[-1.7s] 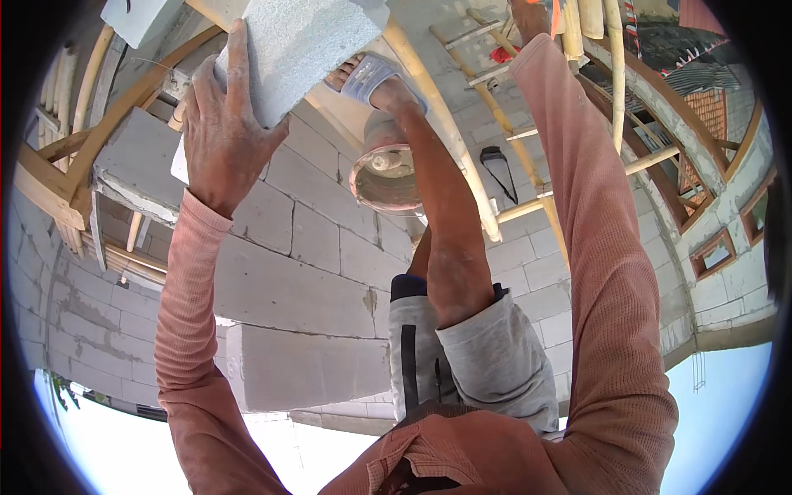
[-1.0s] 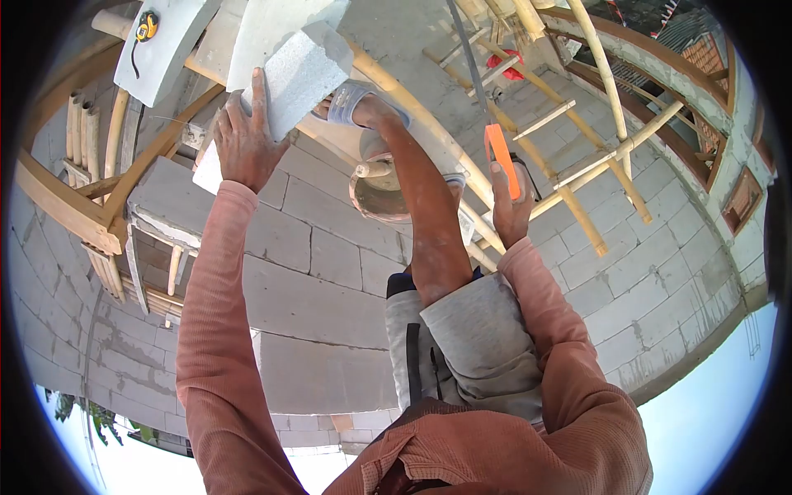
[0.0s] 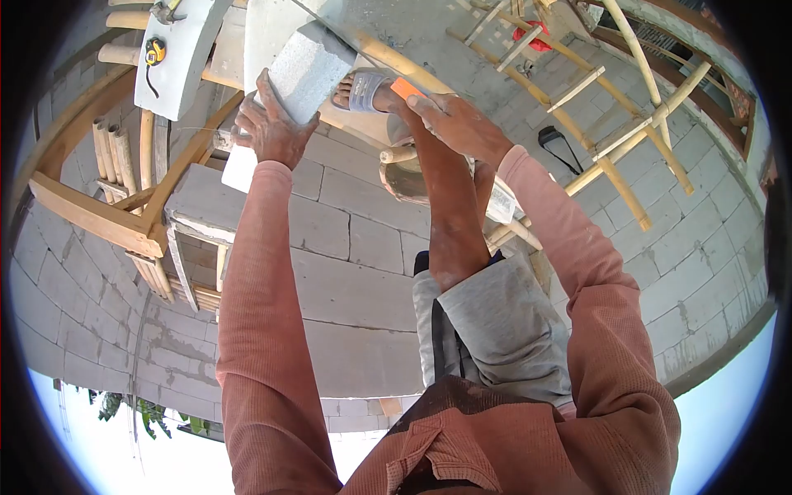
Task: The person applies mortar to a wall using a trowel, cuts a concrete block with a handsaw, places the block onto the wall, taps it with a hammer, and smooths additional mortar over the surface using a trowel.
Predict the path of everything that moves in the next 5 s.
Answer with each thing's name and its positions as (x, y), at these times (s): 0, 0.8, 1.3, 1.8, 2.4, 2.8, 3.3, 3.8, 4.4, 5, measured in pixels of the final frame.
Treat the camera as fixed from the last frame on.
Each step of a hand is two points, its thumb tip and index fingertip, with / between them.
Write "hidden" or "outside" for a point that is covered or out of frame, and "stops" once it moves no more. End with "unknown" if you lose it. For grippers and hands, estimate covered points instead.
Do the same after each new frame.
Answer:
handsaw with orange handle: (374, 64) (415, 111) (384, 69) (373, 51) (376, 52) (410, 70) (406, 81) (373, 55) (362, 51) (369, 56)
right hand: (410, 100)/(423, 111) (460, 155)/(453, 140) (417, 103)/(422, 99) (406, 85)/(413, 79) (415, 94)/(426, 87) (442, 108)/(450, 100) (456, 129)/(447, 99) (415, 94)/(407, 72) (400, 98)/(399, 70) (409, 103)/(404, 77)

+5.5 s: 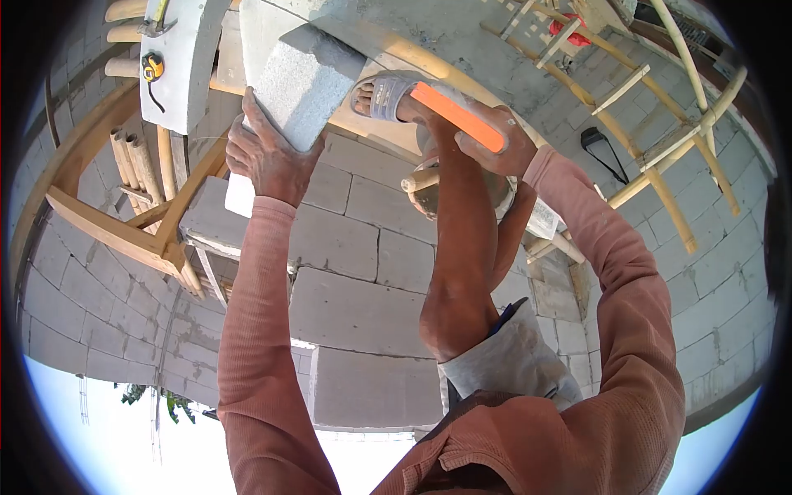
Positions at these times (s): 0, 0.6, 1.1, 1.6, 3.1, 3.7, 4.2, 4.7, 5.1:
light grey concrete block: (295, 99) (296, 101) (296, 102) (303, 96) (275, 121) (268, 125) (268, 132) (213, 163) (176, 329)
handsaw with orange handle: (408, 84) (400, 81) (428, 112) (435, 100) hidden hidden outside outside outside
left hand: (319, 135)/(248, 90) (319, 141)/(246, 96) (318, 134)/(246, 90) (324, 133)/(252, 89) (313, 153)/(247, 96) (310, 160)/(250, 107) (302, 163)/(251, 106) (258, 195)/(191, 189) (166, 342)/(160, 324)
right hand: (459, 142)/(450, 120) (451, 153)/(441, 114) (471, 154)/(464, 124) (478, 156)/(464, 118) unknown

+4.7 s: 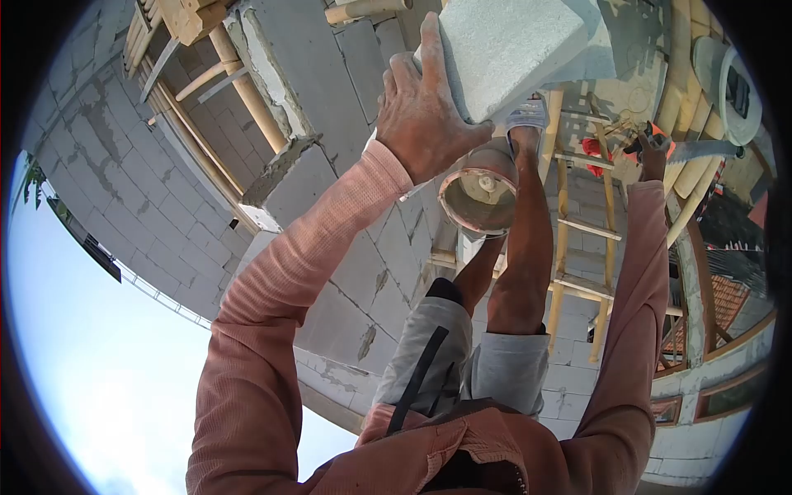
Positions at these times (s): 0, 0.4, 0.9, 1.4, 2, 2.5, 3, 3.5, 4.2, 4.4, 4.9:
light grey concrete block: (495, 64) (228, 155) (162, 165) (180, 147) (175, 140) (191, 126) (194, 124) (198, 122) (209, 119) (205, 119) (205, 110)
left hand: (485, 132)/(424, 27) (220, 178)/(163, 112) (153, 182)/(125, 161) (177, 164)/(136, 156) (185, 161)/(132, 156) (200, 137)/(147, 140) (209, 132)/(151, 134) (213, 127)/(156, 131) (202, 138)/(166, 123) (212, 134)/(161, 129) (222, 124)/(163, 126)
right hand: (634, 140)/(658, 129) (561, 257)/(599, 227) (438, 289)/(451, 254) (446, 284)/(459, 250) (444, 271)/(455, 233) (448, 270)/(455, 236) (447, 270)/(458, 240) (439, 273)/(451, 243) (441, 269)/(454, 244) (440, 267)/(453, 239) (436, 264)/(450, 240)

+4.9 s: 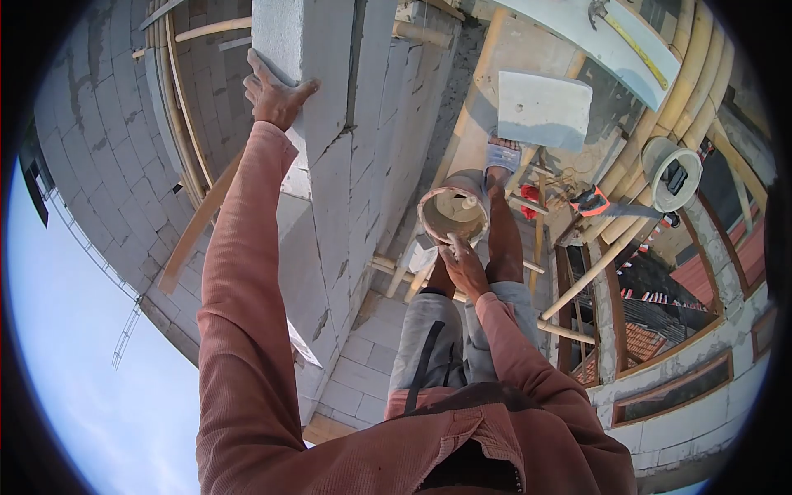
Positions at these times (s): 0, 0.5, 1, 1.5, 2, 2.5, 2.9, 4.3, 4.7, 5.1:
light grey concrete block: (307, 64) (308, 70) (308, 71) (308, 80) (312, 67) (308, 67) (311, 75) (310, 73) (306, 79) (309, 83)
claw hammer with yellow handle: (626, 40) (626, 40) (626, 40) (626, 40) (626, 40) (626, 40) (611, 23) outside outside hidden
right hand: (443, 249)/(451, 234) (441, 251)/(449, 236) (439, 248)/(447, 236) (436, 251)/(442, 233) (454, 231)/(459, 221) (614, 58)/(624, 41) (620, 42)/(624, 37) outside outside outside

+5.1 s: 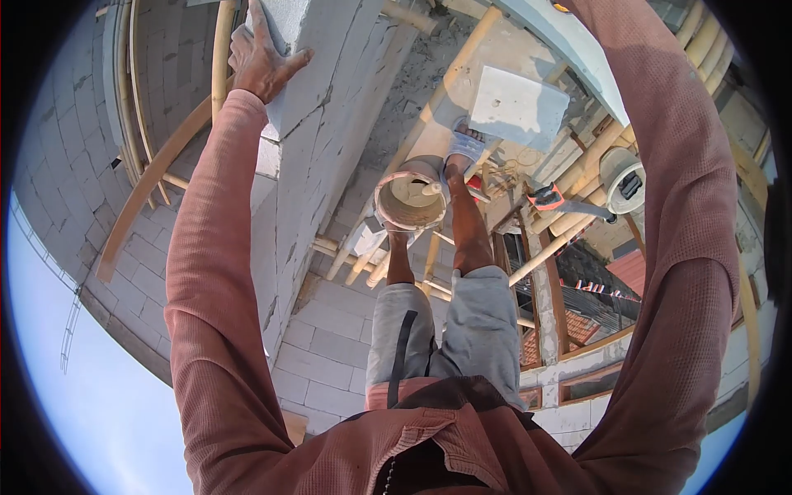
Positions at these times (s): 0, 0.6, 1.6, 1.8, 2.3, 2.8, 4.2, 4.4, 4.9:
light grey concrete block: (303, 45) (299, 47) (281, 92) (277, 104) (272, 116) (278, 83) (294, 30) (303, 24) (301, 20)
claw hammer with yellow handle: hidden hidden (206, 166) (236, 149) (209, 206) (270, 162) hidden hidden outside
left hand: (314, 54)/(255, 3) (312, 55)/(255, 4) (231, 88)/(240, 76) (221, 93)/(236, 80) (214, 102)/(237, 90) (239, 38)/(245, 46) (252, 30)/(260, 44) (256, 28)/(255, 42) (258, 26)/(254, 44)
right hand: outside outside (414, 22)/(415, 0) (280, 146)/(270, 121) (326, 143)/(324, 123) (371, 117)/(382, 85) outside outside outside

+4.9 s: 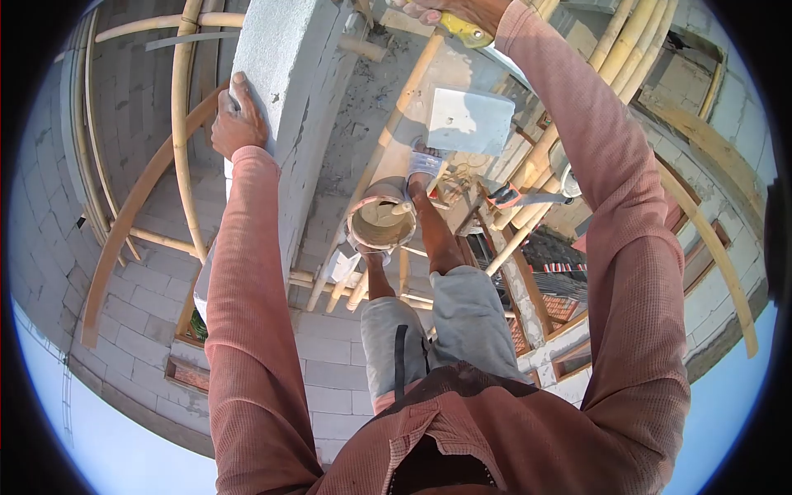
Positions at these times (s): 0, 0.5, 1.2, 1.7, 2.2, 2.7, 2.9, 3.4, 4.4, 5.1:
light grey concrete block: (280, 68) (281, 66) (278, 65) (277, 65) (277, 71) (267, 101) (262, 131) (257, 164) (280, 136) (280, 150)
claw hammer with yellow handle: (460, 27) (462, 37) (303, 61) (311, 61) (403, 110) (417, 167) (400, 176) (275, 185) (478, 136) (481, 159)
left hand: (243, 77)/(233, 93) (241, 77)/(236, 95) (232, 88)/(235, 98) (233, 91)/(238, 103) (229, 86)/(238, 102) (231, 82)/(228, 82) (220, 90)/(231, 101) (237, 176)/(242, 158) (257, 95)/(242, 75) (265, 103)/(240, 83)
right hand: (417, 4)/outside (408, 2)/outside (351, 95)/(351, 70) (355, 95)/(358, 71) (418, 178)/(415, 153) (421, 209)/(424, 193) (412, 223)/(407, 206) (303, 214)/(308, 201) (475, 147)/(474, 167) (393, 212)/(387, 201)

